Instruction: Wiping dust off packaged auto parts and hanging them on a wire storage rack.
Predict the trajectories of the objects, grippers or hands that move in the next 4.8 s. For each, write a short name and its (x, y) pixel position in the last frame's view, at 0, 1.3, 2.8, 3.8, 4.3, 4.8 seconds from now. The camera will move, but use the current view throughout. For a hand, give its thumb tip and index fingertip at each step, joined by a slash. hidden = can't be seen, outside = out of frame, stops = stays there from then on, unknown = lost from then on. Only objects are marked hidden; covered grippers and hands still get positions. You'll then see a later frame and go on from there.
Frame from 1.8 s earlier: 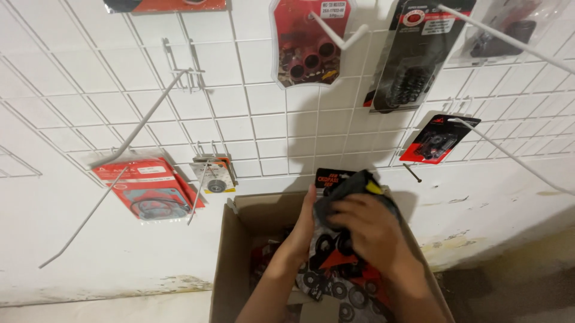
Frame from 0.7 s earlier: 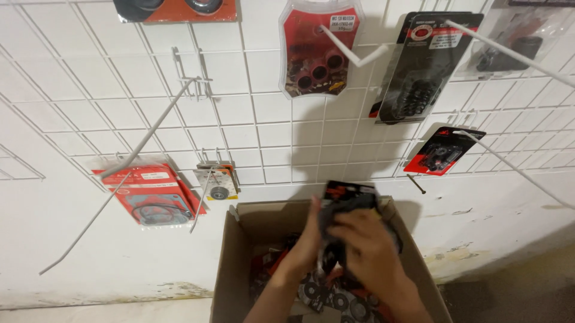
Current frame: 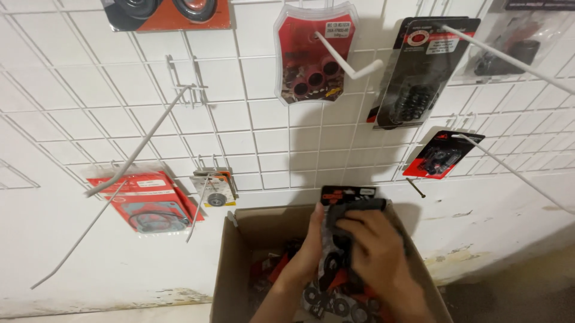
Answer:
carded pack of black ring seals: (341, 233) (335, 226) (304, 211) (311, 218) (328, 221) (341, 236)
grey and yellow cleaning cloth: (350, 215) (379, 219) (319, 265) (345, 258) (364, 236) (362, 215)
left hand: (319, 207)/(353, 206) (297, 215)/(310, 201) (279, 229)/(309, 200) (273, 190)/(299, 184) (290, 196)/(306, 191) (309, 201)/(325, 210)
right hand: (360, 238)/(345, 221) (362, 239)/(348, 223) (315, 257)/(309, 235) (343, 228)/(339, 216) (361, 216)/(357, 207) (368, 211)/(354, 202)

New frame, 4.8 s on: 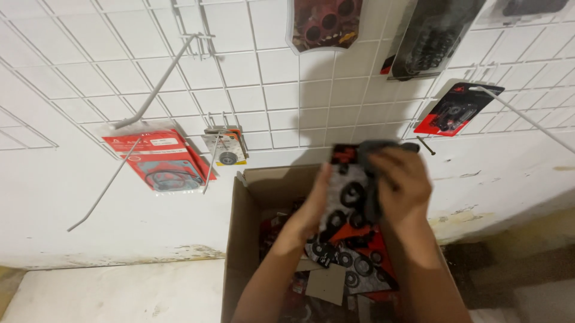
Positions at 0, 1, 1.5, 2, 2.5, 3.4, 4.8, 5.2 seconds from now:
carded pack of black ring seals: (350, 193) (347, 196) (344, 184) (335, 175) (307, 170) (303, 171) (332, 177) (355, 194)
grey and yellow cleaning cloth: (374, 170) (369, 173) (358, 180) (353, 189) (348, 204) (365, 222) (372, 183) (377, 176)
left hand: (320, 158)/(334, 169) (328, 150)/(353, 163) (311, 166)/(327, 152) (305, 161)/(342, 158) (262, 169)/(299, 144) (259, 177)/(296, 143) (286, 164)/(330, 153) (318, 170)/(355, 169)
right hand: (380, 167)/(366, 157) (373, 187)/(352, 179) (358, 211)/(340, 194) (346, 225)/(330, 219) (347, 232)/(327, 224) (375, 208)/(354, 195) (373, 197)/(344, 193) (389, 186)/(363, 173)

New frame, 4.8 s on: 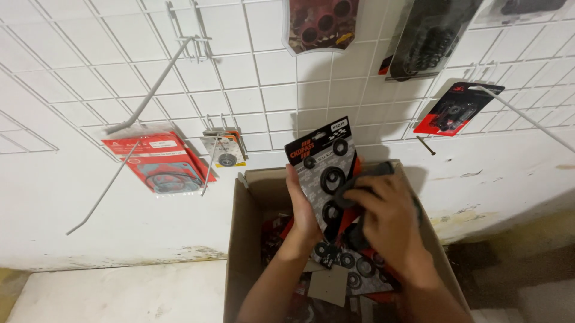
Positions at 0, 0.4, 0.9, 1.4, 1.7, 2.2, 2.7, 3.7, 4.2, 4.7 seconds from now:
carded pack of black ring seals: (329, 178) (352, 194) (346, 176) (353, 210) (357, 200) (346, 184) (342, 173) (340, 186) (329, 157) (328, 166)
grey and yellow cleaning cloth: (368, 184) (373, 177) (362, 183) (381, 175) (382, 171) (400, 219) (360, 200) (349, 179) (383, 207) (333, 189)
left hand: (283, 165)/(327, 154) (315, 171)/(352, 169) (319, 174)/(355, 177) (334, 187)/(367, 175) (333, 170)/(349, 172) (328, 155)/(324, 160) (341, 187)/(337, 144) (330, 188)/(351, 187) (308, 149)/(331, 158) (315, 185)/(337, 167)
right hand: (370, 197)/(341, 194) (385, 186)/(358, 174) (356, 217)/(338, 197) (380, 186)/(357, 176) (385, 179)/(370, 168) (376, 175)/(382, 151) (348, 211)/(359, 171) (338, 201)/(351, 159) (386, 189)/(374, 160) (322, 216)/(334, 166)

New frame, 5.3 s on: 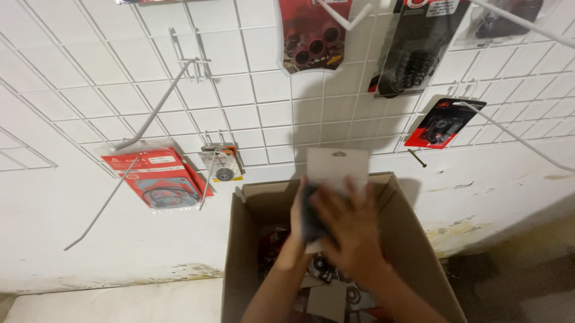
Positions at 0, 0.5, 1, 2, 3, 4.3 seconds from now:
grey and yellow cleaning cloth: (314, 214) (314, 197) (312, 196) (296, 228) (351, 153) (342, 156)
left hand: (298, 200)/(328, 179) (318, 206)/(324, 198) (297, 183)/(325, 184) (303, 178)/(329, 165) (305, 168)/(318, 161) (306, 173)/(322, 169)
right hand: (316, 233)/(317, 194) (312, 223)/(317, 187) (323, 220)/(317, 192) (309, 242)/(288, 238) (346, 150)/(347, 128) (338, 166)/(335, 146)

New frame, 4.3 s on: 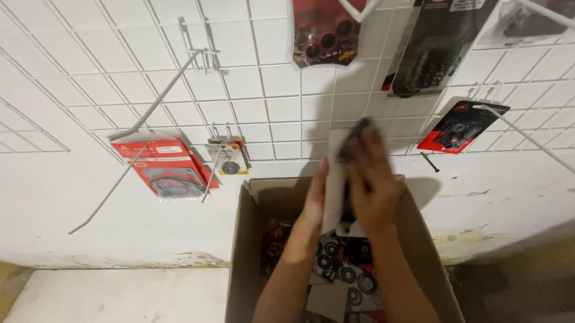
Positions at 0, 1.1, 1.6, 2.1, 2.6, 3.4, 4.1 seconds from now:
carded pack of black ring seals: (338, 179) (336, 170) (325, 173) (322, 172) (331, 154) (332, 181) (320, 174)
grey and yellow cleaning cloth: (352, 157) (329, 160) (334, 137) (334, 136) (323, 173) (339, 158) (324, 143)
left hand: (315, 172)/(331, 169) (310, 147)/(326, 154) (299, 152)/(310, 146) (298, 157)/(319, 150) (305, 147)/(327, 144) (326, 148)/(339, 154) (306, 160)/(310, 147)
right hand: (347, 167)/(346, 146) (328, 179)/(313, 165) (331, 155)/(323, 148) (331, 149)/(331, 134) (325, 179)/(327, 159) (338, 178)/(336, 159) (319, 162)/(318, 143)

